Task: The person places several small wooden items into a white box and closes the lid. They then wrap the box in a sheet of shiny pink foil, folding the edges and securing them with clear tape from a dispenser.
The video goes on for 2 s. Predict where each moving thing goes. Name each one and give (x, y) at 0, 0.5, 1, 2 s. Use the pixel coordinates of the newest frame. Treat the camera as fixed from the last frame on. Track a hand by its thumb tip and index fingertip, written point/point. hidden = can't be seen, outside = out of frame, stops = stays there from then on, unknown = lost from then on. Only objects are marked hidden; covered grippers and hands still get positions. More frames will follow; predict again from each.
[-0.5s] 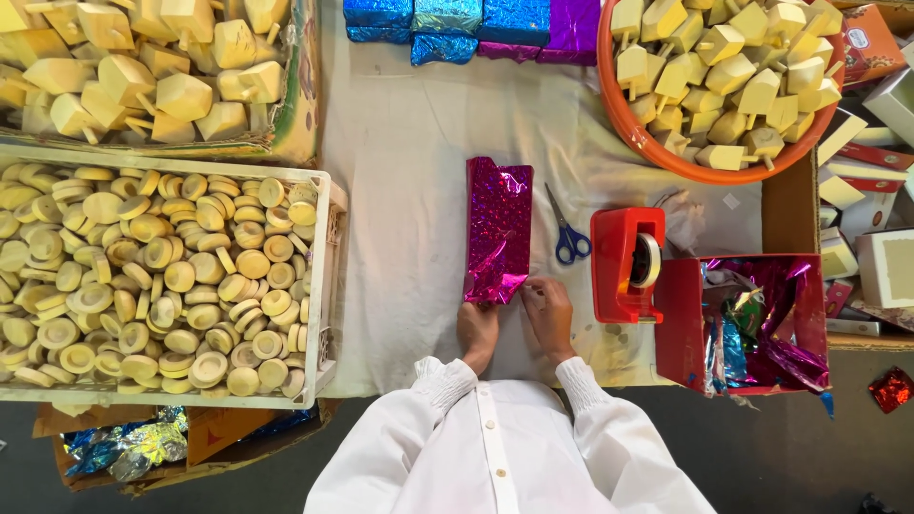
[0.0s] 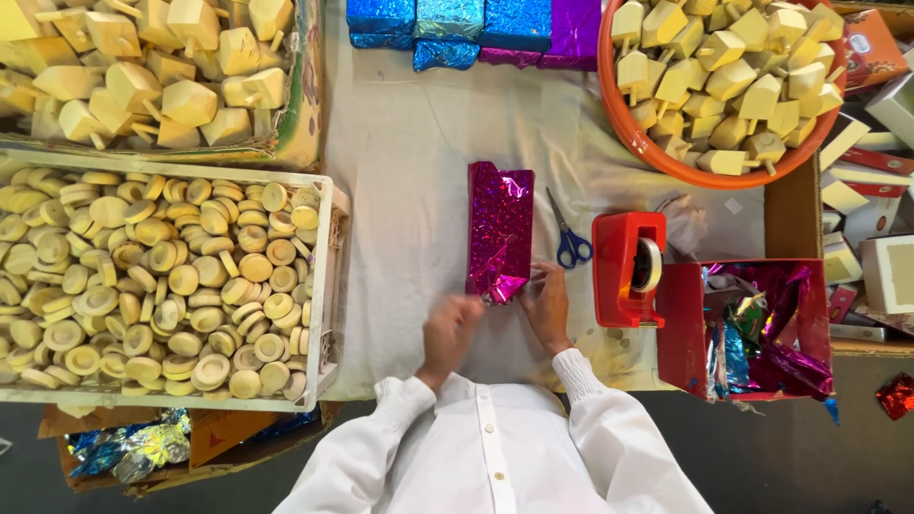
box wrapped in shiny pink foil: (498, 233) (502, 237) (503, 263) (504, 273)
left hand: (474, 301)/(474, 297) (467, 268)/(469, 257) (457, 266)/(466, 257) (485, 276)/(480, 247)
right hand: (515, 288)/(535, 265) (523, 286)/(546, 255) (540, 271)/(554, 255) (548, 276)/(544, 260)

